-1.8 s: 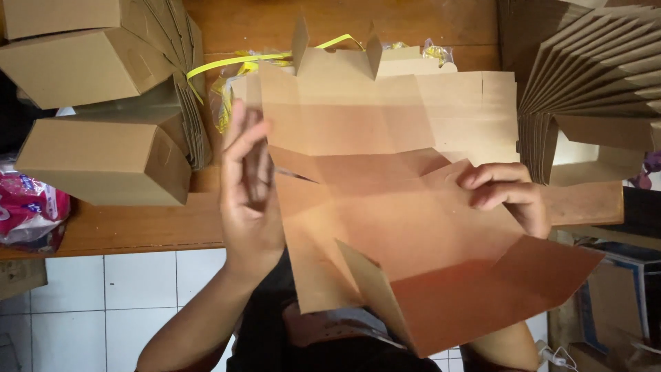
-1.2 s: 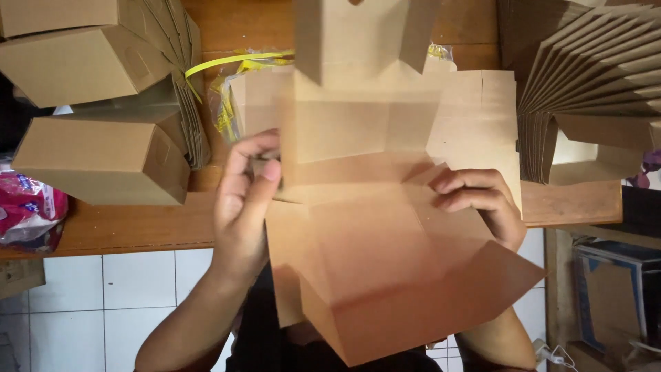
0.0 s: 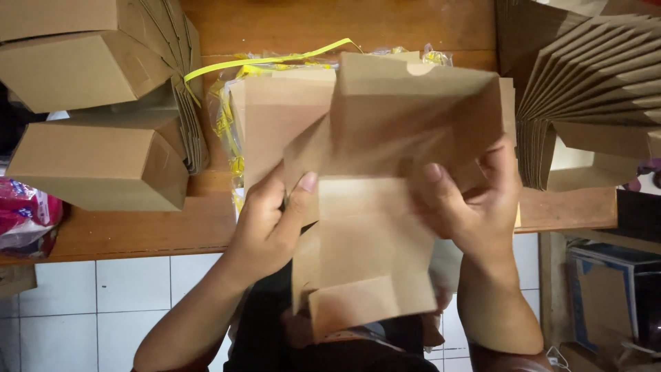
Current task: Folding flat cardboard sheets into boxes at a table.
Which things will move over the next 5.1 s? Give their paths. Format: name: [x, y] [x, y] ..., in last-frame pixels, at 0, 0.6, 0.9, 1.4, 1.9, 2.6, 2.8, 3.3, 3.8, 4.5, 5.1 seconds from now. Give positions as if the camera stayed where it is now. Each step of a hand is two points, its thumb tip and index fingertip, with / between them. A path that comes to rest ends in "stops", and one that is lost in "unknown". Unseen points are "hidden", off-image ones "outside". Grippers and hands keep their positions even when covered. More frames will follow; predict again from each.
brown cardboard box blank: [377, 181] [364, 192] [371, 194] [370, 202] [378, 215] [367, 215] [362, 221] [395, 203] [397, 227] [392, 212] [386, 226]
left hand: [309, 177]/[323, 151] [287, 172]/[297, 96] [299, 133]/[305, 101] [268, 143]/[325, 134] [300, 130]/[343, 127] [331, 173]/[343, 134] [392, 201]/[359, 132] [404, 203]/[379, 107] [383, 185]/[391, 113] [322, 127]/[348, 111] [369, 180]/[371, 142]
right hand: [433, 165]/[460, 140] [416, 169]/[467, 131] [456, 107]/[482, 58] [427, 122]/[420, 118] [439, 137]/[468, 117] [417, 193]/[397, 172] [429, 179]/[402, 171] [467, 141]/[483, 155] [468, 140]/[523, 85] [432, 117]/[430, 114] [394, 181]/[374, 146]

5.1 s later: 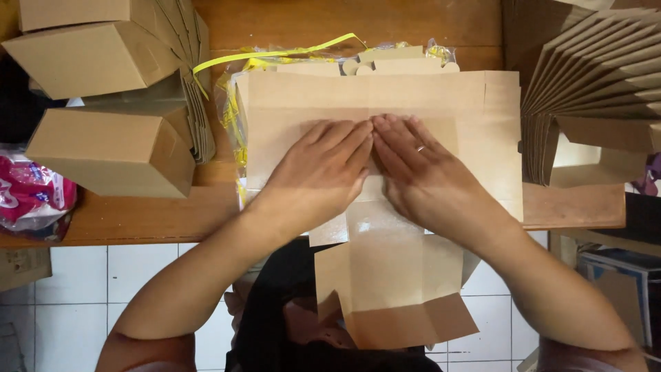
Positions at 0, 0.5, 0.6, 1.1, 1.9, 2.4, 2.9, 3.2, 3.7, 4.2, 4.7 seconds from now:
brown cardboard box blank: [384, 217] [384, 225] [383, 225] [371, 213] [400, 171] [402, 182] [426, 172] [410, 159] [421, 187] [410, 181] [394, 182]
left hand: [368, 172]/[371, 134] [347, 181]/[350, 139] [350, 176]/[337, 130] [303, 119]/[290, 126] [304, 85]/[290, 99] [312, 108]/[317, 132] [400, 141]/[349, 110] [383, 160]/[302, 111] [426, 144]/[418, 143] [415, 143]/[404, 128] [409, 165]/[411, 145]
right hand: [393, 173]/[374, 137] [406, 174]/[416, 118] [428, 158]/[449, 107] [427, 137]/[444, 98] [502, 112]/[519, 93] [499, 100]/[504, 97] [549, 100]/[562, 82] [559, 90]/[614, 90] [537, 85]/[536, 90] [502, 110]/[467, 109] [481, 131]/[464, 130]

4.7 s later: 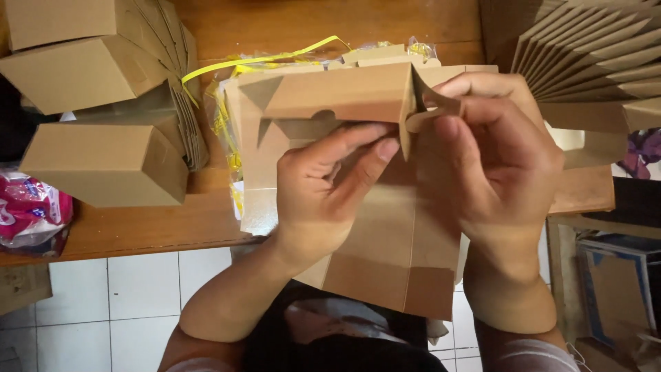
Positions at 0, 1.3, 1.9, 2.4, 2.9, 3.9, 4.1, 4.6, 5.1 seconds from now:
brown cardboard box blank: [377, 170] [373, 154] [378, 151] [390, 166] [377, 150] [391, 163] [385, 158] stops
left hand: [390, 153]/[391, 135] [389, 147]/[389, 123] [433, 191]/[442, 127] [317, 138]/[254, 83] [312, 138]/[314, 117] [357, 172]/[361, 161] [352, 160]/[351, 154] [353, 172]/[353, 161] [353, 169]/[350, 161]
right hand: [452, 115]/[439, 116] [408, 149]/[407, 129] [438, 122]/[444, 118] [480, 66]/[491, 75] [391, 139]/[405, 147] [388, 182]/[393, 170] [382, 173]/[391, 162] [377, 177]/[390, 153] [374, 171]/[395, 172]

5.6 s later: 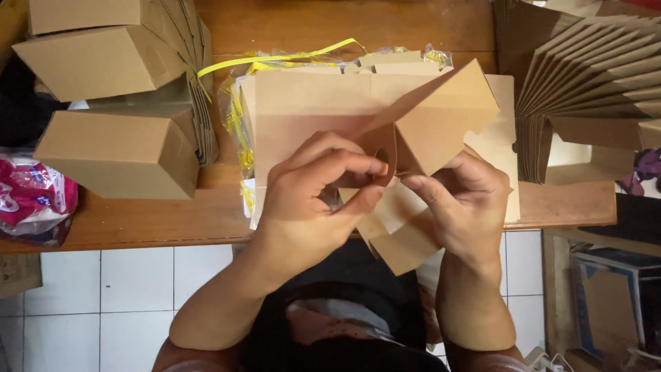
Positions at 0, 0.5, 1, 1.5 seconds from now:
left hand: [381, 181]/[383, 172] [389, 177]/[384, 165] [394, 173]/[385, 164] [419, 203]/[389, 130]
right hand: [408, 175]/[413, 168] [410, 174]/[437, 179] [413, 176]/[428, 167] [424, 164]/[430, 178]

